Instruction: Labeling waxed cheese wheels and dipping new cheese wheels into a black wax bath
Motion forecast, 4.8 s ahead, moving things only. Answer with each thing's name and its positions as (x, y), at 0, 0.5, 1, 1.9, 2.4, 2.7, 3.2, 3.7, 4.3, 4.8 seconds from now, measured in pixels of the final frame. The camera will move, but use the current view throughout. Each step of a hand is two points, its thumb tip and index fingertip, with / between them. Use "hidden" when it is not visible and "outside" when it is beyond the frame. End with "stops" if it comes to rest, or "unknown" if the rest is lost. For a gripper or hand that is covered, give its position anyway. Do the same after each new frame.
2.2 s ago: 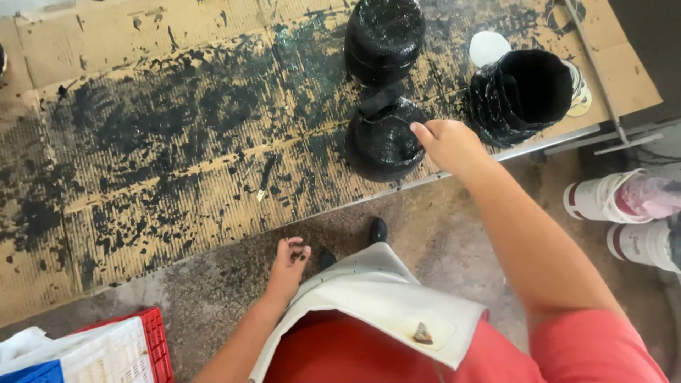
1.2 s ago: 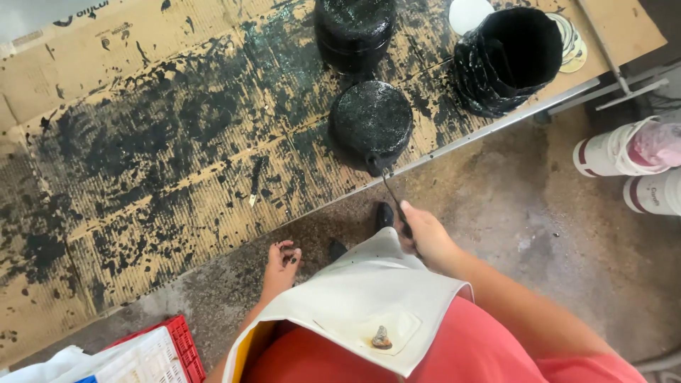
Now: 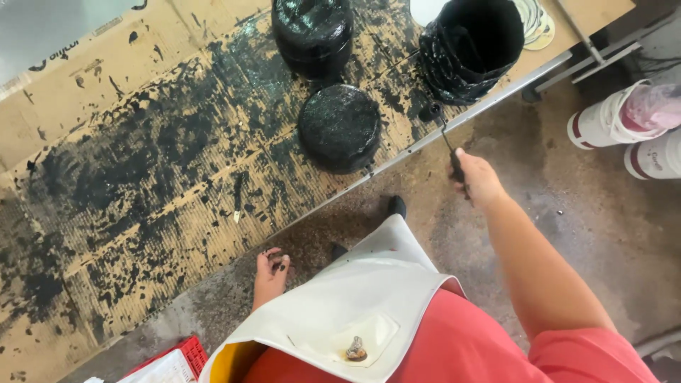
small black paint roller: (444, 136) (508, 78) (487, 98) stops
small stack of round labels: (427, 9) (427, 9) (427, 9) (429, 6) outside (511, 17) (511, 17) (511, 17) hidden hidden
left hand: (287, 257)/(280, 252) (320, 217)/(315, 214) (346, 210)/(337, 213) (353, 238)/(343, 249) (353, 241)/(342, 245) (356, 230)/(343, 235) (354, 235)/(341, 238) (356, 243)/(343, 246) (358, 242)/(346, 244) (361, 239)/(348, 243)
right hand: (457, 153)/(451, 169) (512, 98)/(504, 117) (495, 113)/(492, 131) outside outside (526, 23)/(530, 21) (520, 39)/(530, 35) (520, 39)/(521, 37) (524, 33)/(542, 27) (524, 30)/(517, 21)

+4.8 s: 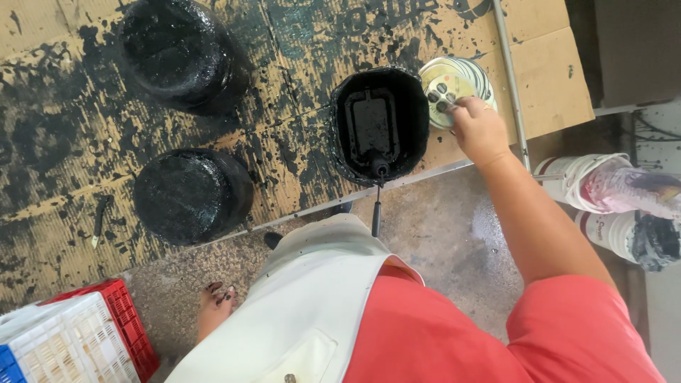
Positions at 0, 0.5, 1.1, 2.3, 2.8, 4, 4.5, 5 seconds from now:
round printed cheese label: (449, 97) (462, 88) (466, 88) (457, 101) (462, 94) (482, 118) (517, 106) (475, 142)
left hand: (230, 289)/(221, 285) (234, 288)/(225, 285) (237, 287)/(232, 290) (478, 204)/(473, 181) (483, 163)/(469, 151) (475, 98)/(458, 93) (486, 93)/(472, 84) (463, 173)/(446, 160)
right hand: (456, 118)/(450, 107) (453, 117)/(482, 80) (452, 118)/(487, 77) (473, 88)/(481, 80) (481, 82)/(483, 85) (492, 115)/(493, 113) (532, 107)/(535, 98) (508, 142)/(505, 113)

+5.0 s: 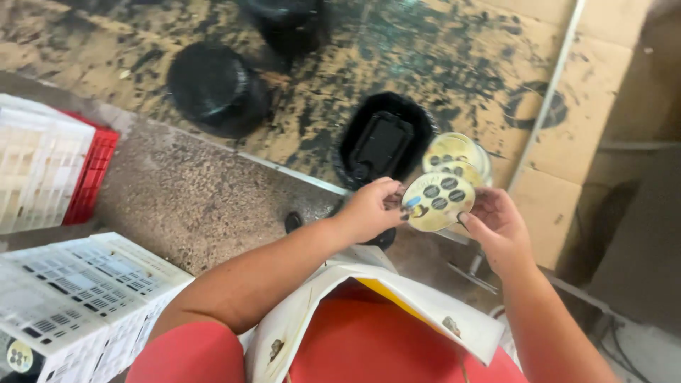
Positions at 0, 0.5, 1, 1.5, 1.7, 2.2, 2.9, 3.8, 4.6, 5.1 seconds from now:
round printed cheese label: (437, 201) (253, 142) (199, 81) (181, 74) (190, 78) (199, 80) stops
left hand: (413, 218)/(408, 200) (196, 195)/(194, 176) (128, 152)/(131, 137) (161, 98)/(166, 81) (172, 87)/(172, 75) (184, 88)/(184, 69) (188, 91)/(188, 67) (192, 94)/(196, 66) (183, 98)/(186, 51) (189, 98)/(202, 59)
right hand: (460, 218)/(473, 195) (279, 144)/(285, 137) (218, 78)/(228, 77) (205, 89)/(202, 68) (208, 91)/(207, 69) (211, 94)/(215, 67) (219, 91)/(222, 62) (200, 91)/(202, 71) (214, 88)/(210, 82) (211, 93)/(208, 89)

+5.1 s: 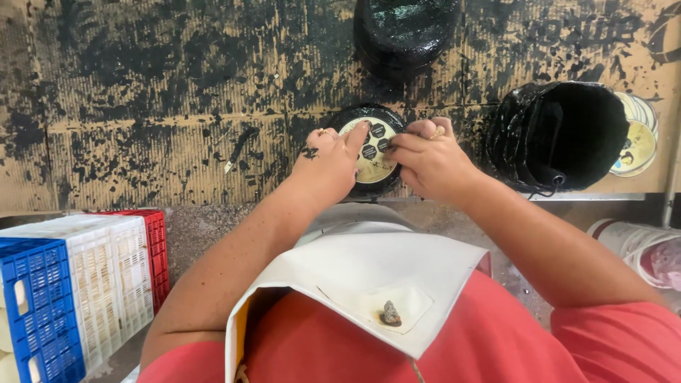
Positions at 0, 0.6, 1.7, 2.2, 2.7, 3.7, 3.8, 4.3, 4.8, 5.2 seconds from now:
black waxed cheese wheel: (367, 149) (367, 149) (369, 157) (334, 174) (216, 335) outside outside outside outside outside
round printed cheese label: (369, 150) (371, 150) (378, 153) (340, 175) (216, 344) outside outside outside outside outside
left hand: (347, 172)/(358, 128) (346, 174)/(357, 122) (310, 141)/(340, 140) (276, 183)/(300, 172) (194, 357)/(193, 340) outside outside outside outside outside
right hand: (399, 163)/(389, 159) (400, 189)/(386, 182) (403, 149)/(385, 162) unknown

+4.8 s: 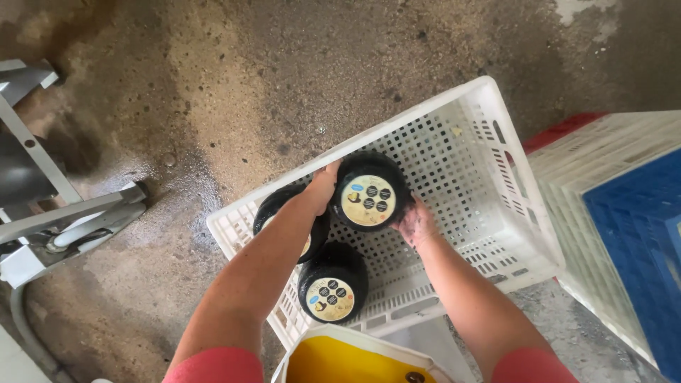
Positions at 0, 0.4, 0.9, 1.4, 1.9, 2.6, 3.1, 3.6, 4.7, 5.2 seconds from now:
left hand: (341, 167)/(335, 163) (323, 196)/(318, 178) (288, 282)/(293, 271) (334, 310)/(346, 298) outside outside outside (404, 369)/(408, 340) outside outside
right hand: (411, 192)/(394, 193) (420, 191)/(412, 190) (460, 365)/(456, 344) outside outside outside outside outside outside outside

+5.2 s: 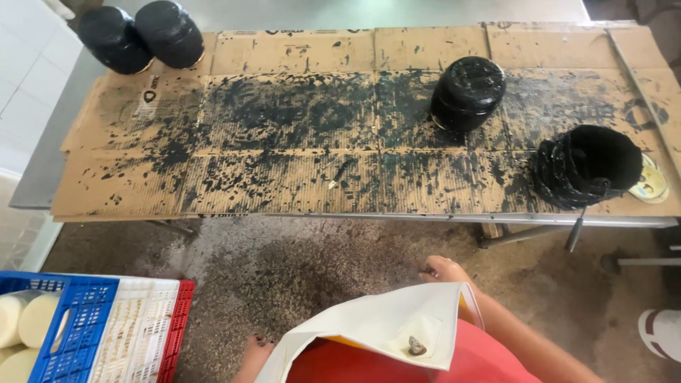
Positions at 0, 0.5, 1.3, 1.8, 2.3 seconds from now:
left hand: (272, 341)/(261, 340) (270, 336)/(259, 335) (252, 296)/(245, 290) (239, 294)/(232, 289) (222, 250)/(216, 250)
right hand: (422, 276)/(431, 275) (425, 274)/(431, 270) (405, 269)/(414, 279) (360, 249)/(370, 254) (375, 243)/(372, 209)

